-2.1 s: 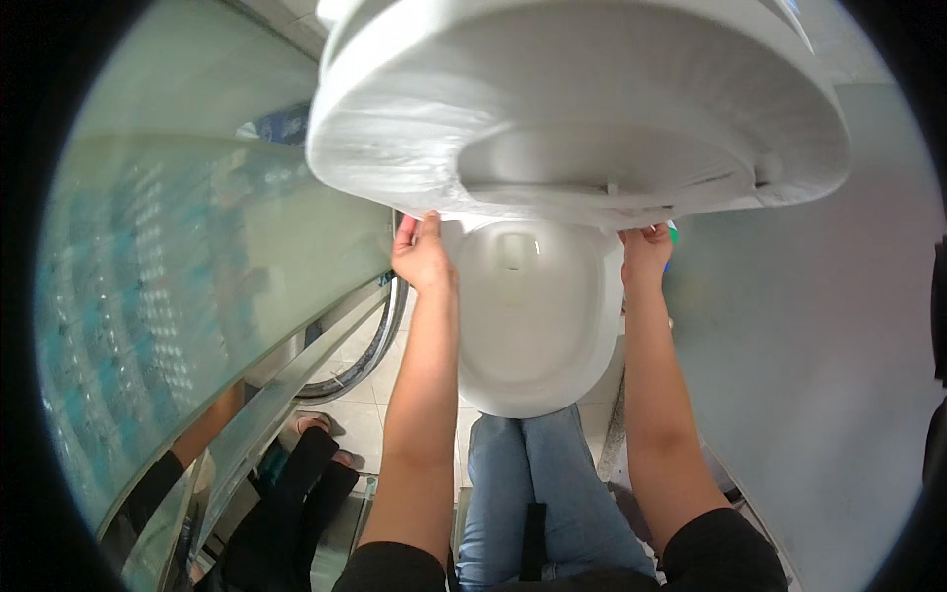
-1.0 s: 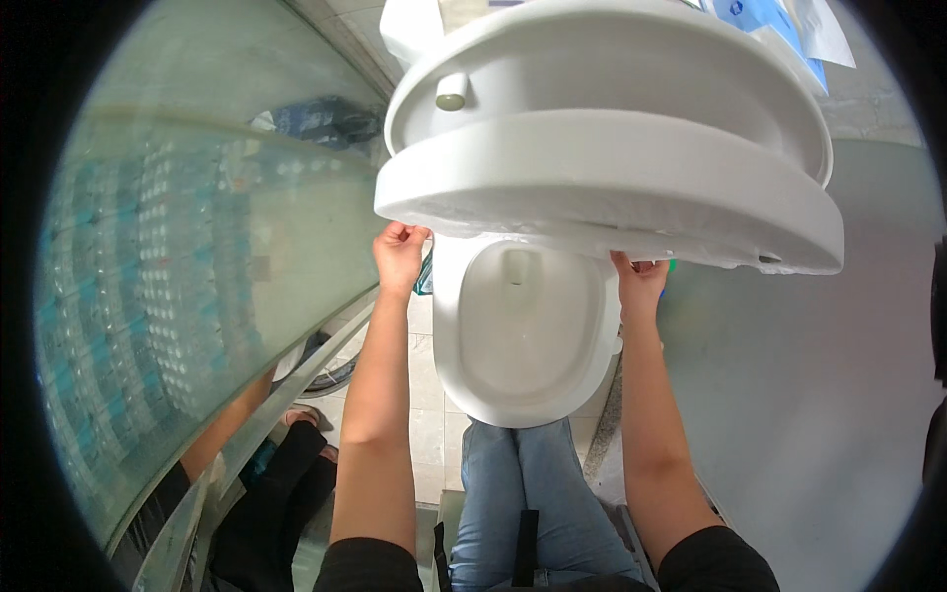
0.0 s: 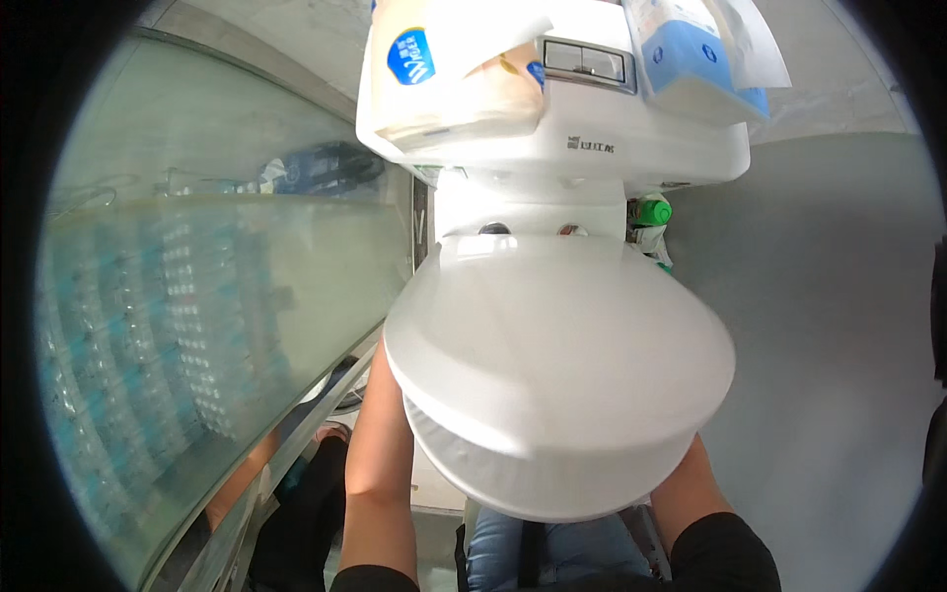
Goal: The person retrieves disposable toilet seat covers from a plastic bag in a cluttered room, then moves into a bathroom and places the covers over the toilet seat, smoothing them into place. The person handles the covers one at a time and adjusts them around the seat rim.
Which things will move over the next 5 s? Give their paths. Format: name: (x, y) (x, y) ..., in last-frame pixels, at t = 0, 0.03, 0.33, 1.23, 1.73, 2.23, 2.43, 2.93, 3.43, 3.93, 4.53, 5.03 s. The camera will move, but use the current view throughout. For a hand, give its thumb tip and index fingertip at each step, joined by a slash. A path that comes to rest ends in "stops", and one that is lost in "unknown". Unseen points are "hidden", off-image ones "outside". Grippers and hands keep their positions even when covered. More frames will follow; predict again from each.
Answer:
translucent plastic toilet seat cover: hidden hidden hidden (528, 317) (517, 322) (511, 339) (495, 383) (374, 393) (395, 578) (695, 587) (774, 556) (770, 568)
white toilet seat ring: (540, 481) (541, 496) (535, 465) (519, 378) (504, 371) (529, 369) (531, 371) (541, 357) (541, 357) (541, 357) hidden hidden
white toilet lid: (555, 343) (553, 352) (542, 373) (560, 208) (560, 208) (560, 208) (560, 208) (560, 208) (560, 208) (560, 208) hidden hidden
left hand: (432, 286)/(432, 278) (435, 288)/(433, 280) (443, 314)/(417, 272) (554, 333)/(542, 321) (620, 408)/(596, 408) (624, 452)/(602, 454) (584, 507)/(562, 508) (315, 445)/(307, 453) (390, 545)/(385, 531) outside (779, 572)/(780, 568) (788, 562)/(795, 557)
right hand: (615, 290)/(632, 275) (616, 291)/(634, 276) (614, 292)/(629, 276) (605, 289)/(616, 272) (593, 319)/(597, 304) (586, 366)/(578, 359) (545, 430)/(540, 422) (552, 487)/(552, 479) (586, 559)/(588, 552) outside/(696, 590) (770, 577)/(778, 574) outside

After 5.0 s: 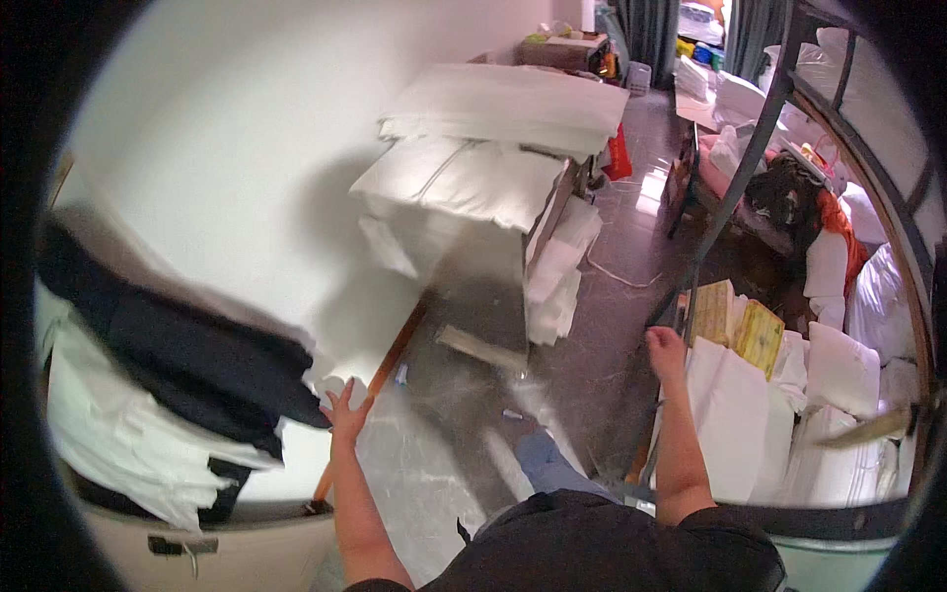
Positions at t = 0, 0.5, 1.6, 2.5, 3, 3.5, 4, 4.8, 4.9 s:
translucent plastic toilet seat cover: (445, 476) (424, 348) hidden hidden hidden hidden hidden hidden hidden
left hand: (379, 398)/(356, 379) (366, 286)/(365, 272) (512, 144)/(503, 146) (521, 126)/(511, 131) (547, 119)/(529, 127) (553, 109)/(540, 119) (557, 103)/(545, 113) stops
right hand: (652, 335)/(653, 333) (706, 225)/(703, 227) (559, 86)/(555, 87) (603, 80)/(602, 82) (565, 93)/(563, 95) (537, 114)/(529, 116) (528, 111)/(524, 111) (511, 119)/(509, 116) (515, 133)/(508, 131)

